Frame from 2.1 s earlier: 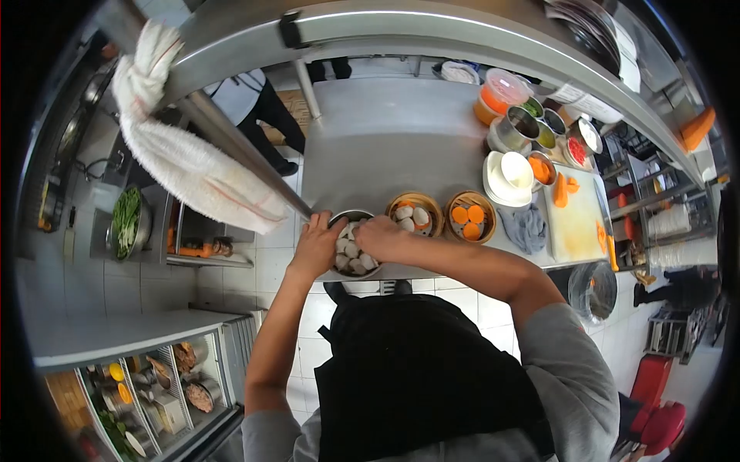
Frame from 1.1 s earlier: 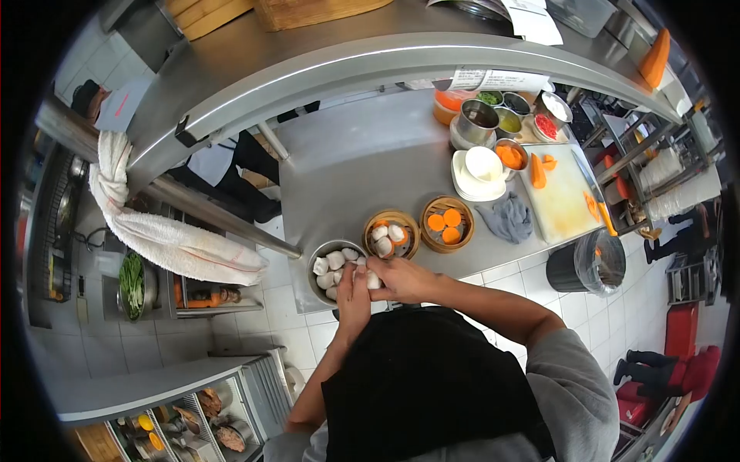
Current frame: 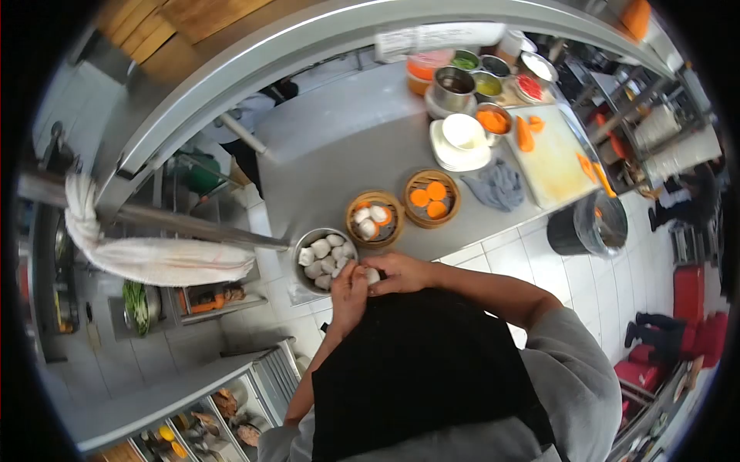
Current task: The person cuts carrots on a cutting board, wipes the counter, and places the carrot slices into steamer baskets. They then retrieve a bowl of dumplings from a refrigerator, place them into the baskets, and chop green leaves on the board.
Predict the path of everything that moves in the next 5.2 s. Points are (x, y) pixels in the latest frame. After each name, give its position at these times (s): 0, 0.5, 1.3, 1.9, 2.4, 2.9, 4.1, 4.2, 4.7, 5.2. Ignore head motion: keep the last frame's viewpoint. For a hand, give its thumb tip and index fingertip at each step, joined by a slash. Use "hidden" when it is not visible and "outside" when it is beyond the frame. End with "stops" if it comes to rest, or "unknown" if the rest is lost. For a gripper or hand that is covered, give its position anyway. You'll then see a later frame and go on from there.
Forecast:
white dumpling: (371, 276) (503, 221) (480, 217) (461, 213) (431, 189) (439, 188) (439, 188) (439, 188) (439, 188) hidden
white dumpling: hidden (494, 222) (472, 209) (412, 203) (424, 195) (424, 195) (424, 195) (424, 195) (424, 195) hidden
left hand: (360, 266)/(364, 274) (433, 226)/(437, 242) (459, 230)/(459, 213) (413, 209)/(415, 192) (423, 199)/(421, 187) (313, 228)/(309, 217) (415, 200)/(422, 177) (418, 198)/(429, 176) (421, 197)/(427, 183) (393, 250)/(385, 199)
right hand: (371, 292)/(366, 273) (496, 228)/(503, 207) (476, 218)/(477, 203) (465, 216)/(457, 202) (438, 190)/(437, 178) (395, 228)/(389, 218) (435, 211)/(445, 195) (432, 209)/(443, 197) (430, 227)/(431, 179) (410, 222)/(406, 183)

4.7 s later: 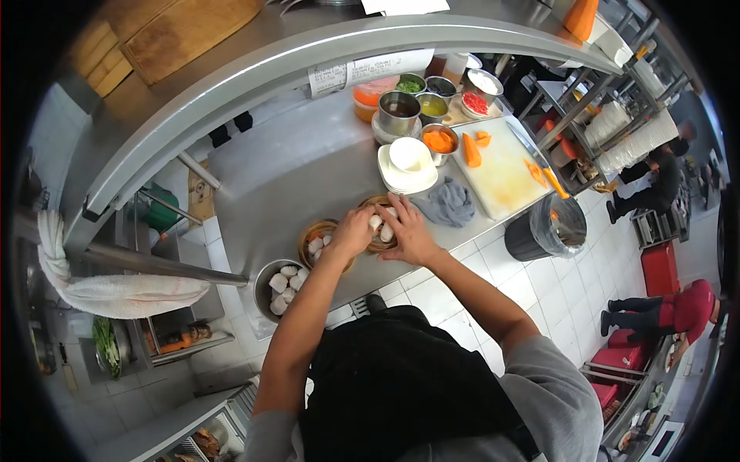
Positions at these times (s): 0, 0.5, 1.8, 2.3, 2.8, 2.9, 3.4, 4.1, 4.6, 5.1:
metal bowl of dumplings: (283, 290) (283, 290) (283, 290) (273, 334) hidden hidden hidden hidden hidden hidden
bamboo steamer basket: (321, 245) (323, 245) hidden (253, 176) stops
bamboo steamer basket: (379, 224) (375, 217) hidden (295, 153) stops
left hand: (371, 223)/(376, 208) (348, 277)/(337, 228) (294, 337)/(260, 305) (291, 362)/(278, 355) unknown
right hand: (383, 252)/(380, 205) (363, 249)/(356, 210) (330, 242)/(328, 208) (338, 280)/(322, 254) (257, 388)/(239, 379) (259, 410)/(242, 401) (285, 406)/(273, 393) (513, 303)/(521, 282) (528, 183)/(535, 166) (526, 171)/(527, 166)

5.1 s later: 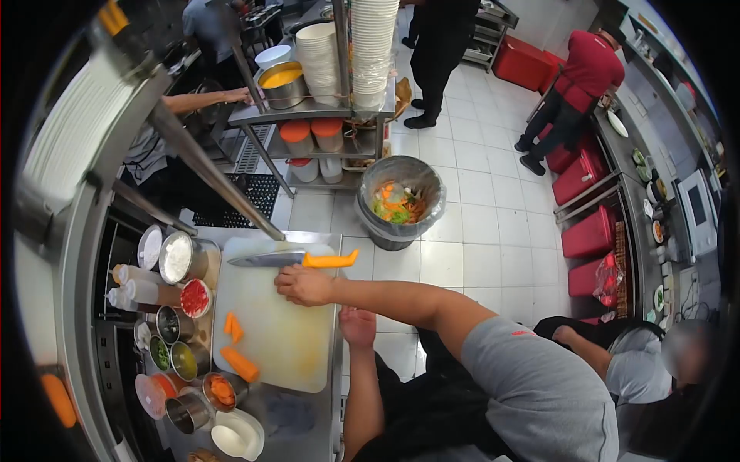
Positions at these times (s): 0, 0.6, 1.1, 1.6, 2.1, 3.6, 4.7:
blue-grey cloth: (289, 413) (289, 413) (289, 413) (289, 413) (286, 423) outside outside
left hand: (342, 304)/(351, 289) (382, 229)/(392, 218) (405, 323)/(401, 326) (406, 454)/(408, 453) outside outside outside
right hand: (291, 299)/(286, 292) (388, 248)/(382, 235) (455, 183)/(455, 189) (289, 304)/(271, 292) (295, 426)/(280, 423) outside outside

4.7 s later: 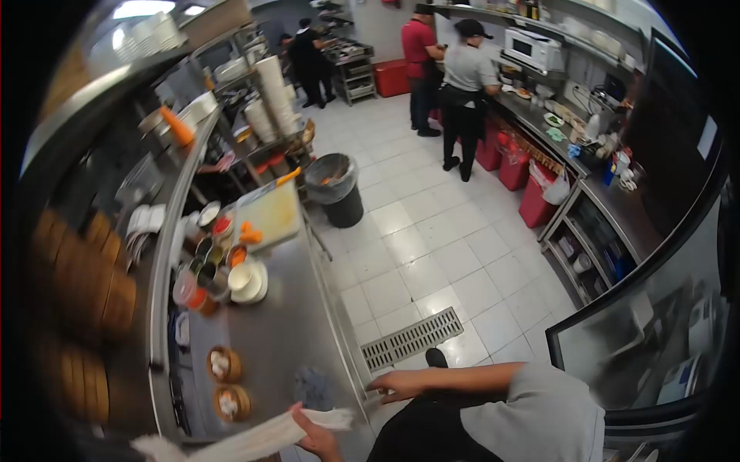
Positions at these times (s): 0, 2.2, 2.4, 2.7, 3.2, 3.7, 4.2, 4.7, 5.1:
left hand: (294, 410)/(294, 403) (351, 115)/(351, 119) (349, 121)/(348, 124) (347, 127)/(346, 130) (351, 77)/(351, 79) (356, 58)/(357, 60) (372, 49)/(370, 46) stops
right hand: (384, 399)/(367, 385) (421, 142)/(431, 148) (413, 128)/(414, 130) (384, 94)/(386, 96) (394, 88)/(396, 92) (387, 64)/(387, 65) (374, 64)/(375, 65) (364, 70)/(367, 72) (374, 66)/(374, 66)

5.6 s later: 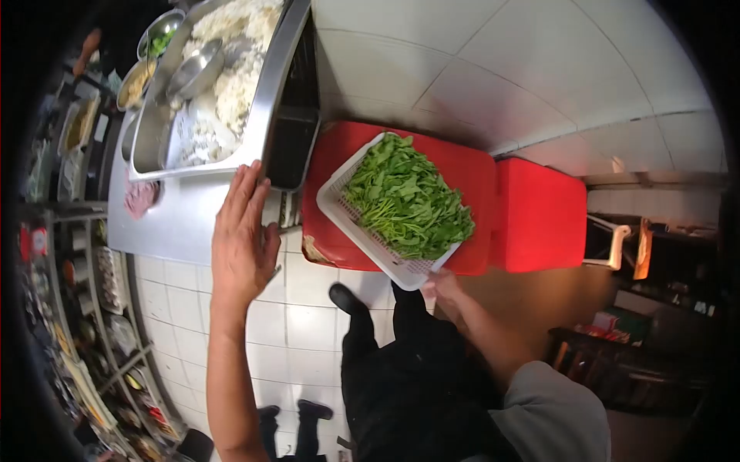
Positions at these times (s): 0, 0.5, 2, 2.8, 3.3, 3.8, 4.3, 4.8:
bunch of green leaves: hidden hidden (428, 197) (399, 177) (440, 192) (445, 174) (453, 174) (456, 168)
left hand: (261, 226)/(269, 177) (409, 269)/(402, 259) (421, 217)/(413, 202) (401, 228)/(393, 218) (414, 196)/(405, 189) (406, 205)/(399, 197) (430, 203)/(410, 181) (406, 213)/(392, 195)
right hand: (428, 280)/(428, 280) (393, 229)/(375, 210) (438, 204)/(418, 181) (402, 193)/(377, 181) (440, 189)/(411, 172) (448, 166)/(423, 147) (454, 165)/(432, 153) (461, 155)/(445, 144)

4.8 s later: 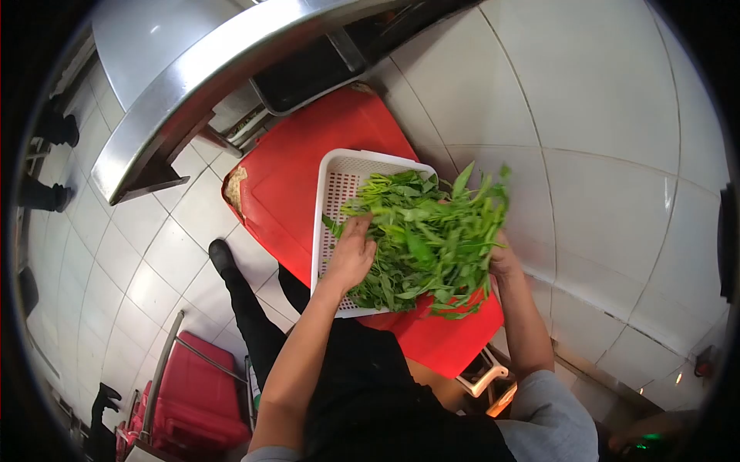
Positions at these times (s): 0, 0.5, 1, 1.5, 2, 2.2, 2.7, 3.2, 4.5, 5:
white plastic basket of greens: (376, 231) (376, 231) (376, 231) (376, 231) (376, 231) (376, 231) (363, 235) (334, 118) hidden hidden
bunch of green leaves: (457, 245) (445, 252) (454, 259) (482, 274) (478, 276) (493, 290) (465, 309) (456, 326) hidden hidden
left hand: (369, 241)/(372, 212) (394, 225)/(393, 218) (381, 231)/(381, 239) (371, 226)/(353, 213) (363, 215)/(371, 223) (368, 232)/(362, 226) (321, 256)/(317, 248) (267, 119)/(269, 108) unknown
right hand: (474, 239)/(466, 215) (461, 258)/(450, 224) (473, 254)/(457, 231) (502, 275)/(490, 245) (496, 278)/(485, 248) (511, 288)/(501, 257) (487, 296)/(472, 263) (478, 326)/(463, 295) unknown

